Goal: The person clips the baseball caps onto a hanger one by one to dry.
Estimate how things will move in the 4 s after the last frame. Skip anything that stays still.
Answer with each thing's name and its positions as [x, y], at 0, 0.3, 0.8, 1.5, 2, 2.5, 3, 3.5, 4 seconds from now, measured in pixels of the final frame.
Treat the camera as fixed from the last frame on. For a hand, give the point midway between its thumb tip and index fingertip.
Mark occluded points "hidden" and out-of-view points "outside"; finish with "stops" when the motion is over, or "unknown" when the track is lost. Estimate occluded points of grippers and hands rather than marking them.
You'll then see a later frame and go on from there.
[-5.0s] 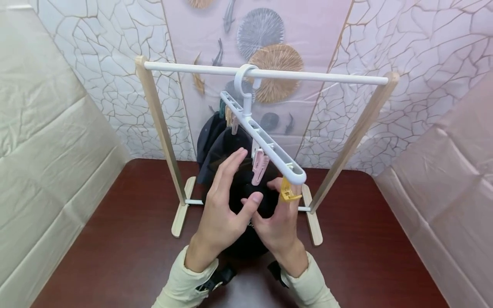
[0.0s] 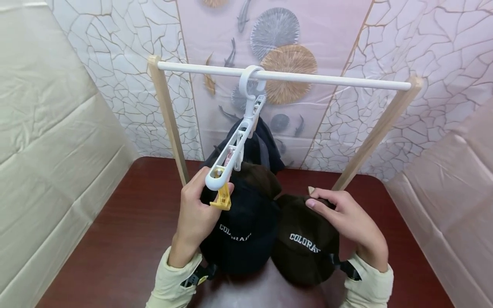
white clip hanger with caps: [244, 131] [243, 129] [243, 129] [243, 129] [244, 132] [245, 132] [243, 131] [248, 132] [254, 136]
brown Colorado baseball cap: [304, 240] [299, 238] [306, 245] [308, 264] [298, 275] [269, 273] [250, 272] [251, 281] [256, 268]
left hand: [235, 179] [233, 177] [232, 175] [232, 175] [231, 177] [227, 185] [242, 192] [254, 199] [264, 208]
right hand: [312, 205] [320, 207] [337, 226] [345, 249] [340, 260] [295, 252] [258, 249] [251, 254] [260, 241]

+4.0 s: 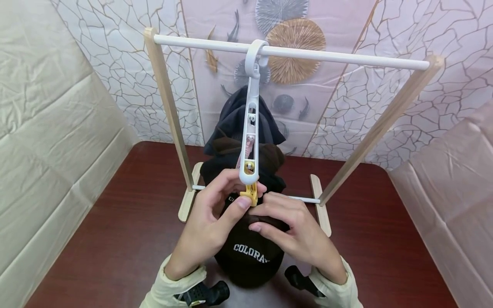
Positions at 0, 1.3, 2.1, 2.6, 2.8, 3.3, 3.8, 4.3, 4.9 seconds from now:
white clip hanger with caps: [252, 113] [253, 113] [257, 114] [257, 110] [259, 109] [265, 108] [277, 109] stops
brown Colorado baseball cap: [249, 248] [254, 240] [260, 238] [268, 234] [280, 232] [327, 201] [340, 195] [341, 186] [338, 181]
left hand: [259, 187] [260, 184] [271, 190] [275, 187] [266, 179] [225, 149] [204, 136] [202, 138] [201, 145]
right hand: [253, 222] [265, 205] [276, 198] [285, 188] [307, 181] [360, 157] [376, 150] [370, 147] [358, 153]

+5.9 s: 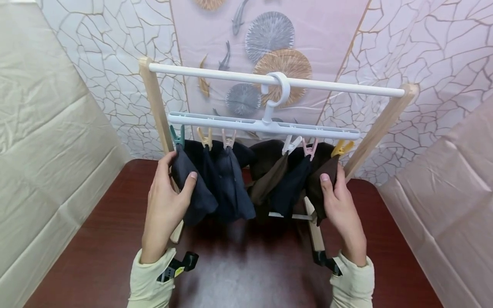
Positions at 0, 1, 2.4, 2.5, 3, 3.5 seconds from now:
white clip hanger with caps: [266, 126] [266, 124] [267, 108] stops
brown Colorado baseball cap: [320, 182] [323, 181] [318, 163] stops
wooden drying rack with white rails: [276, 80] [275, 79] [276, 66] stops
left hand: [190, 163] [175, 156] [187, 137] stops
right hand: [333, 165] [348, 166] [343, 151] stops

